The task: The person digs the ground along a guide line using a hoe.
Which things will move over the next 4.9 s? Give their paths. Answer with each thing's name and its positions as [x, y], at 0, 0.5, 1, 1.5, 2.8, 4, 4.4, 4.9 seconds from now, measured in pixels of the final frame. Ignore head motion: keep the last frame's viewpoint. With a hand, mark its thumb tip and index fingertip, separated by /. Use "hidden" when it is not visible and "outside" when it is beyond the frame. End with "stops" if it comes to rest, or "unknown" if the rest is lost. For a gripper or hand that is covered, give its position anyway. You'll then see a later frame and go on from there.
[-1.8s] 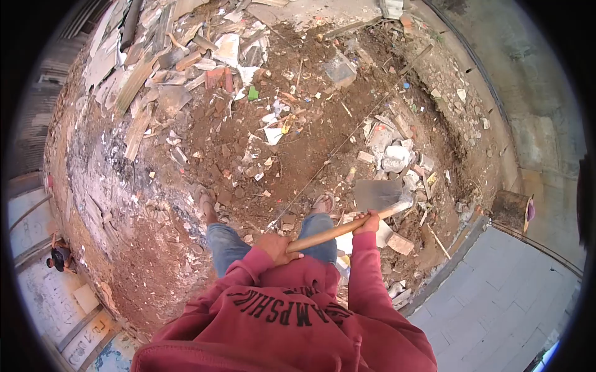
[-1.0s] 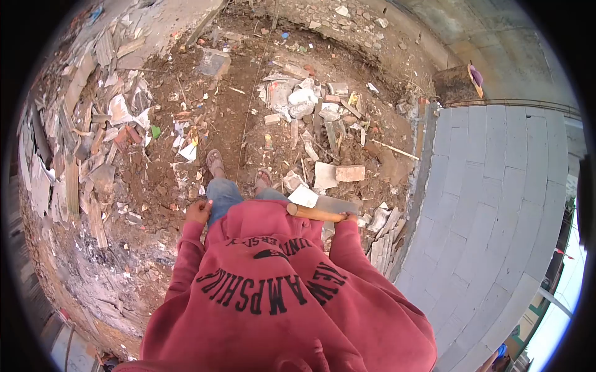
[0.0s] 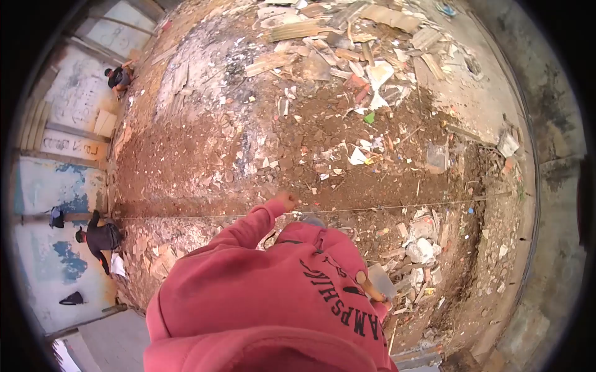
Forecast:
hoe with wooden handle and metal blade: [376, 288] [394, 277] [410, 265] [424, 254] [468, 162] [449, 115] [461, 144] [478, 186]
left hand: [302, 202]/[294, 207] [338, 232]/[335, 215] [358, 220]/[365, 211] [449, 117]/[447, 115] [496, 109]/[493, 108] [504, 179]/[500, 183] [493, 182]/[485, 188] [499, 219]/[497, 224]
right hand: [390, 290]/[388, 288] [416, 234]/[413, 235] [429, 234]/[426, 234] [433, 265]/[430, 263] [472, 181]/[467, 179] [439, 105]/[441, 107] [452, 140]/[452, 142] [472, 186]/[473, 184]

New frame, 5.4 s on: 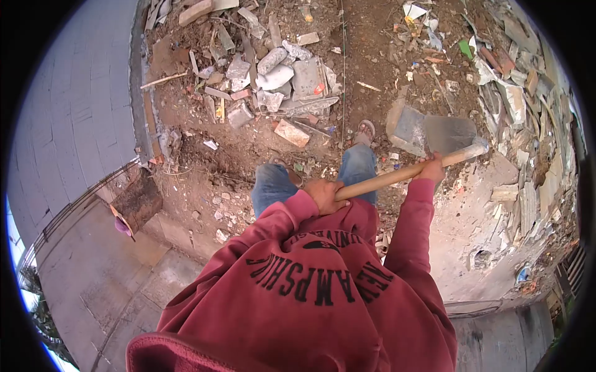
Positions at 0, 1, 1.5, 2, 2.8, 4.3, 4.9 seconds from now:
hoe with wooden handle and metal blade: [426, 166] [375, 114] [375, 103] [368, 109] [368, 113] [412, 112] [411, 109]
left hand: [347, 204]/[338, 192] [329, 147]/[323, 145] [322, 135]/[317, 133] [312, 137]/[305, 135] [308, 127]/[303, 123] [352, 128]/[350, 124] [354, 129]/[352, 124]
right hand: [435, 153]/[433, 155] [371, 106]/[368, 110] [365, 100]/[364, 104] [355, 106]/[354, 111] [355, 107]/[354, 109] [380, 99]/[378, 104] [379, 100]/[378, 104]

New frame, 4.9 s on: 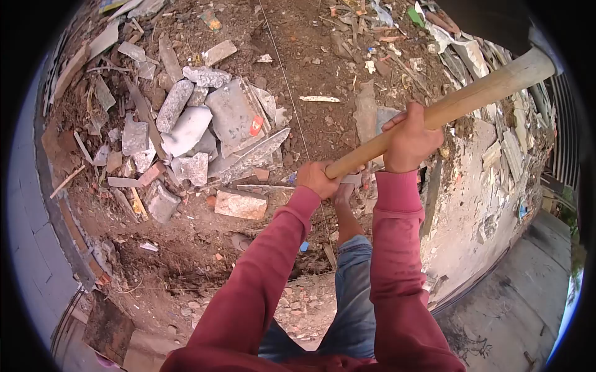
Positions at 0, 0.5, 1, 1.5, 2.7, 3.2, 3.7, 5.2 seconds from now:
hoe with wooden handle and metal blade: [452, 107] [408, 105] [352, 126] [433, 144] [452, 158] [414, 134] outside [368, 315]
left hand: [344, 171]/[335, 163] [325, 191]/[312, 190] [303, 205]/[292, 207] [320, 182]/[316, 172] [323, 168]/[320, 163] [290, 209]/[281, 202] outside unknown
right hand: [409, 102]/[405, 111] [373, 111]/[371, 118] [334, 132]/[333, 134] [400, 130]/[395, 136] [412, 133]/[404, 138] [379, 133]/[374, 142] [470, 351]/[455, 355] [382, 313]/[376, 310]

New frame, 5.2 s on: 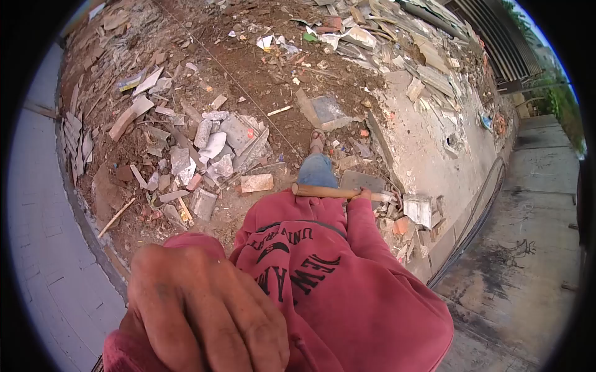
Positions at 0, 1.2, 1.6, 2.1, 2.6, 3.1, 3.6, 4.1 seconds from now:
hoe with wooden handle and metal blade: [356, 193] [344, 190] [346, 186] [357, 187] [323, 106] [299, 113] [300, 114] [336, 121]
left hand: outside [241, 321]/[276, 341] [247, 333]/[285, 343] [305, 244]/[337, 256] [301, 166]/[293, 164] [274, 156]/[269, 155] [273, 156]/[268, 156] [302, 179]/[293, 179]
right hand: [361, 185]/[359, 189] [358, 180]/[354, 183] [360, 184]/[361, 186] [364, 175]/[363, 178] [312, 110]/[313, 112] [289, 117]/[289, 120] [291, 119]/[291, 122] [330, 121]/[329, 125]

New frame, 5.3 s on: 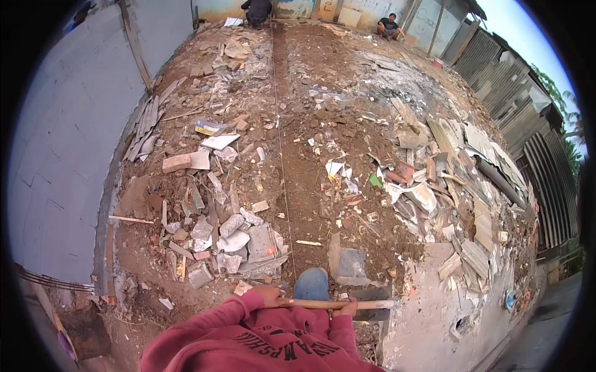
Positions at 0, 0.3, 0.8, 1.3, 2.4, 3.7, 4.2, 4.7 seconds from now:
hoe with wooden handle and metal blade: [352, 305] [377, 263] [349, 208] [322, 164] [298, 167] [303, 165] [300, 168] [310, 183]
left hand: [293, 303]/[274, 301] [339, 281]/[317, 286] [330, 255]/[315, 265] [321, 224]/[310, 233] [307, 200]/[304, 209] [314, 201]/[311, 211] [313, 202]/[309, 212] [321, 207]/[317, 219]
right hand: [349, 295]/[345, 298] [373, 259]/[371, 264] [345, 202]/[345, 206] [316, 168]/[318, 171] [293, 168]/[296, 170] [298, 168]/[300, 170] [294, 170]/[296, 172] [306, 188]/[308, 190]

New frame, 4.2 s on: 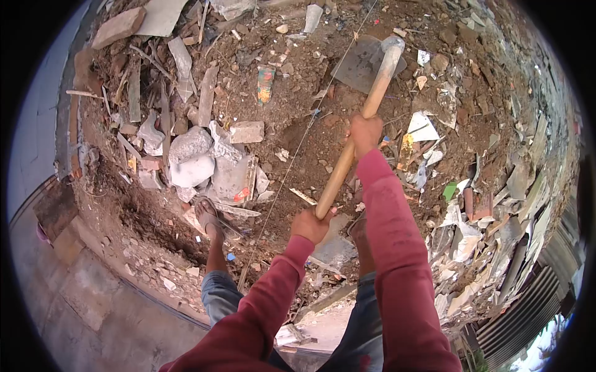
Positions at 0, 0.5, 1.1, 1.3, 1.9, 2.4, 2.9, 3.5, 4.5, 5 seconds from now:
hoe with wooden handle and metal blade: [367, 114] [363, 154] [343, 129] [349, 121] [358, 149] [321, 170] [322, 195] [486, 242] [376, 126] [366, 117]
left hand: [336, 210]/[319, 215] [337, 241]/[318, 245] [317, 215]/[305, 220] [322, 217]/[307, 221] [317, 251]/[304, 252] [317, 258]/[308, 264] [327, 276]/[310, 275] [482, 366]/[470, 339] [338, 214]/[327, 214] [323, 208]/[312, 210]
right hand: [353, 110]/[354, 117] [352, 150]/[352, 154] [332, 129]/[333, 134] [337, 121]/[338, 127] [338, 156]/[341, 160] [314, 168]/[316, 171] [316, 182]/[317, 183] [467, 210]/[468, 215] [363, 125]/[365, 131] [348, 121]/[348, 127]

